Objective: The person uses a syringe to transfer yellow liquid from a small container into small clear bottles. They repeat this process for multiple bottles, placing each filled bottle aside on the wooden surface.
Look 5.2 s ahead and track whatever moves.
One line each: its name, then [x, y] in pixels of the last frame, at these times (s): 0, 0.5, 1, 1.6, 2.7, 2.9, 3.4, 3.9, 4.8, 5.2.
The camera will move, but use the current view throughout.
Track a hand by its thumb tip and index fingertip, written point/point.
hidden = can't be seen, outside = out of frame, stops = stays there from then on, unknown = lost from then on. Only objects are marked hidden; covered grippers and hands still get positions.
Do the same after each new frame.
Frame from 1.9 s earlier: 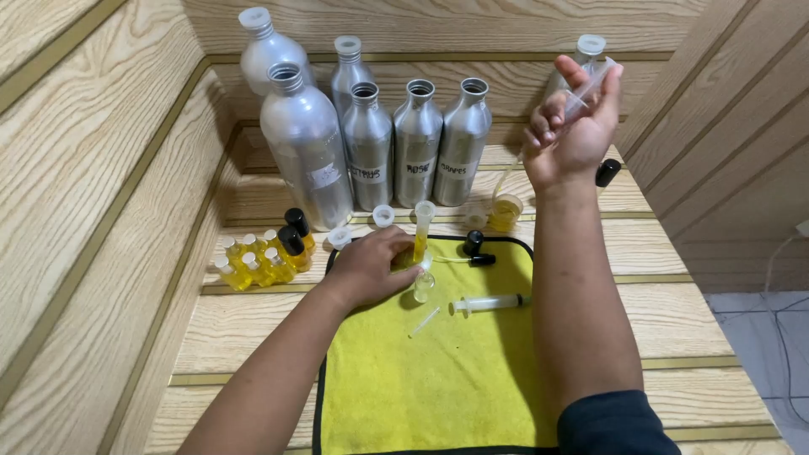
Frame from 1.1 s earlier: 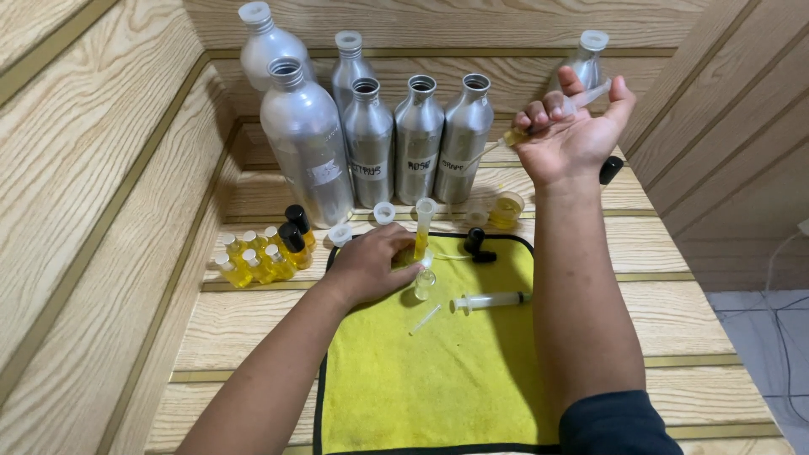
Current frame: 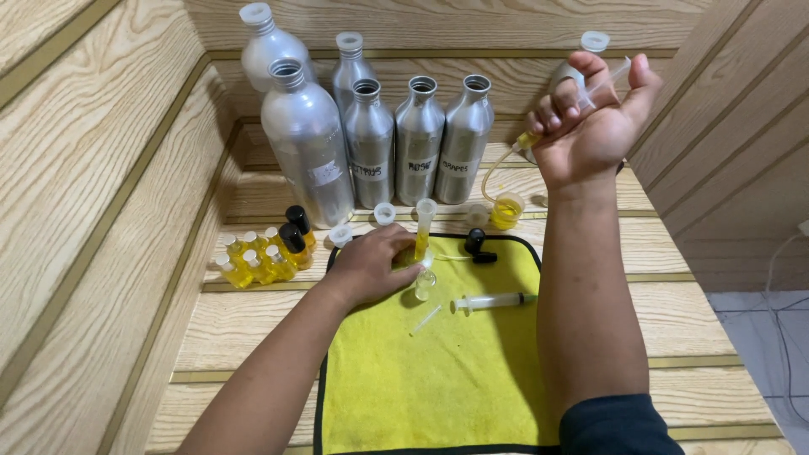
clear plastic syringe with long tube: [569, 110] [566, 114] [561, 116] [549, 114] [548, 115] [545, 114] [545, 114] [550, 116] stops
right hand: [643, 62]/[576, 66] [618, 71]/[576, 71] [597, 76]/[580, 76] [589, 67]/[560, 73] [617, 58]/[542, 69] [606, 61]/[541, 73] [601, 64]/[546, 72] [603, 67]/[554, 77] [593, 72]/[557, 80] [591, 77]/[557, 78]

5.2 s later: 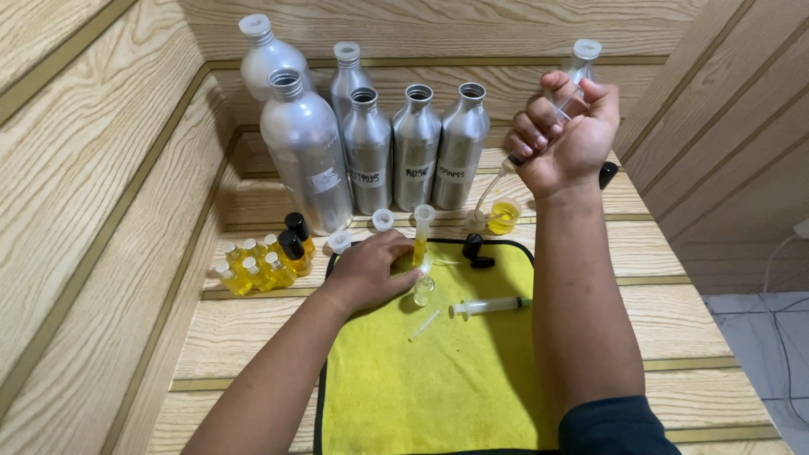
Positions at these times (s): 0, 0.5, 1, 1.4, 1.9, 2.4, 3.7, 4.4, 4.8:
clear plastic syringe with long tube: [547, 126] [543, 128] [539, 120] [543, 120] [542, 128] [538, 133] hidden [465, 275] [465, 275]
small clear glass bottle: [422, 291] [422, 291] [422, 291] [422, 291] [422, 291] [422, 291] [425, 292] [398, 254] [395, 234]
left hand: [421, 274]/[416, 252] [422, 273]/[417, 251] [422, 273]/[415, 251] [422, 273]/[415, 249] [422, 273]/[416, 250] [422, 273]/[417, 255] [431, 317]/[418, 276] [407, 276]/[403, 257] [407, 243]/[404, 234]
right hand: [583, 84]/[549, 86] [572, 85]/[550, 88] [570, 68]/[549, 78] [595, 64]/[548, 50] [597, 68]/[539, 64] [571, 84]/[544, 69] [446, 260]/[451, 254] [427, 264]/[436, 226] [420, 259]/[425, 246]

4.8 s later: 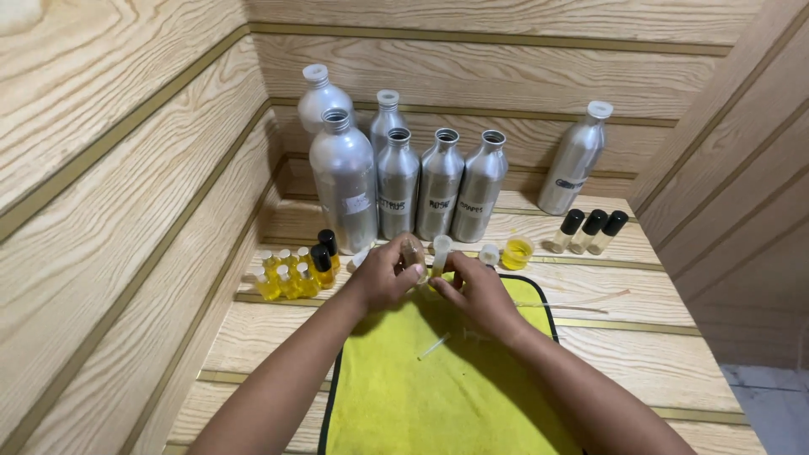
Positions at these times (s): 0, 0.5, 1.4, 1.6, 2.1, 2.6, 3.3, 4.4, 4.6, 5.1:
clear plastic graduated cylinder: [439, 259] [477, 240] [469, 261] [470, 251] stops
small clear glass bottle: [412, 259] [410, 253] [412, 272] [411, 268] [413, 268] [415, 273] stops
left hand: [423, 267]/[421, 259] [419, 265]/[417, 256] [426, 280]/[419, 256] [424, 278]/[422, 250] [424, 278]/[424, 250] [426, 282]/[427, 255] stops
right hand: [433, 283]/[439, 272] [471, 257]/[475, 242] [476, 265]/[466, 245] [481, 258]/[473, 237] [480, 254]/[470, 236] [486, 253]/[473, 236] [488, 252]/[473, 234] stops

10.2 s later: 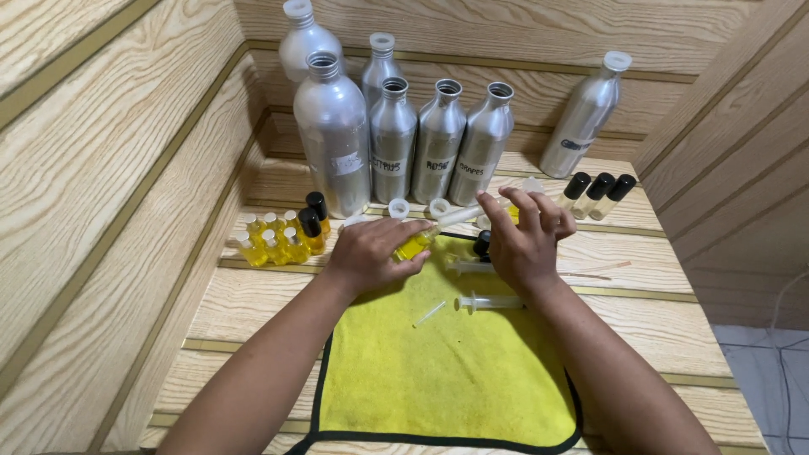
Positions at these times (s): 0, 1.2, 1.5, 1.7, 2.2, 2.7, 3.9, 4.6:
clear plastic syringe with long tube: [474, 267] [474, 267] [474, 267] [474, 267] [474, 271] [498, 214] [560, 62] [684, 106]
clear plastic graduated cylinder: [478, 210] [456, 222] stops
small clear glass bottle: [415, 244] [420, 270] [421, 269] [421, 269] [421, 266] [421, 270] stops
left hand: [427, 255]/[428, 231] [430, 296]/[429, 253] [433, 291]/[430, 251] [431, 290]/[430, 254] [429, 285]/[427, 264] [433, 288]/[426, 262] [432, 298]/[426, 272] [433, 298]/[432, 271]
right hand: [499, 210]/[483, 197] [512, 183]/[520, 165] [527, 188]/[524, 189] [486, 240]/[481, 238] [460, 284]/[452, 265] [489, 223]/[492, 201] [598, 72]/[597, 66] [750, 91]/[736, 82]

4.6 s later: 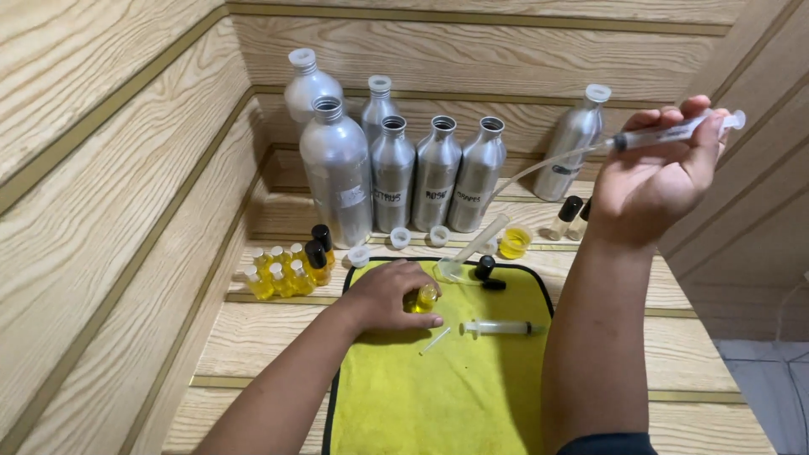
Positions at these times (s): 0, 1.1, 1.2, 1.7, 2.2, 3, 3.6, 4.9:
clear plastic syringe with long tube: [664, 134] [681, 150] [679, 151] [682, 152] [614, 154] [612, 159] [602, 167] [582, 161]
clear plastic graduated cylinder: [478, 244] [493, 261] [496, 255] [453, 244] [454, 247] [430, 250] stops
left hand: [440, 323]/[437, 296] [460, 243]/[473, 254] [456, 242]/[466, 258] [449, 262]/[440, 274] [454, 270]/[450, 250] [429, 272]/[426, 266] [420, 280]/[424, 258] [417, 285]/[422, 260]
right hand: [721, 119]/[708, 111] [726, 133]/[731, 138] [725, 132]/[729, 138] [743, 150]/[730, 131] [654, 132]/[641, 133] [668, 136]/[638, 99] [674, 140]/[621, 119] [628, 132]/[606, 117]

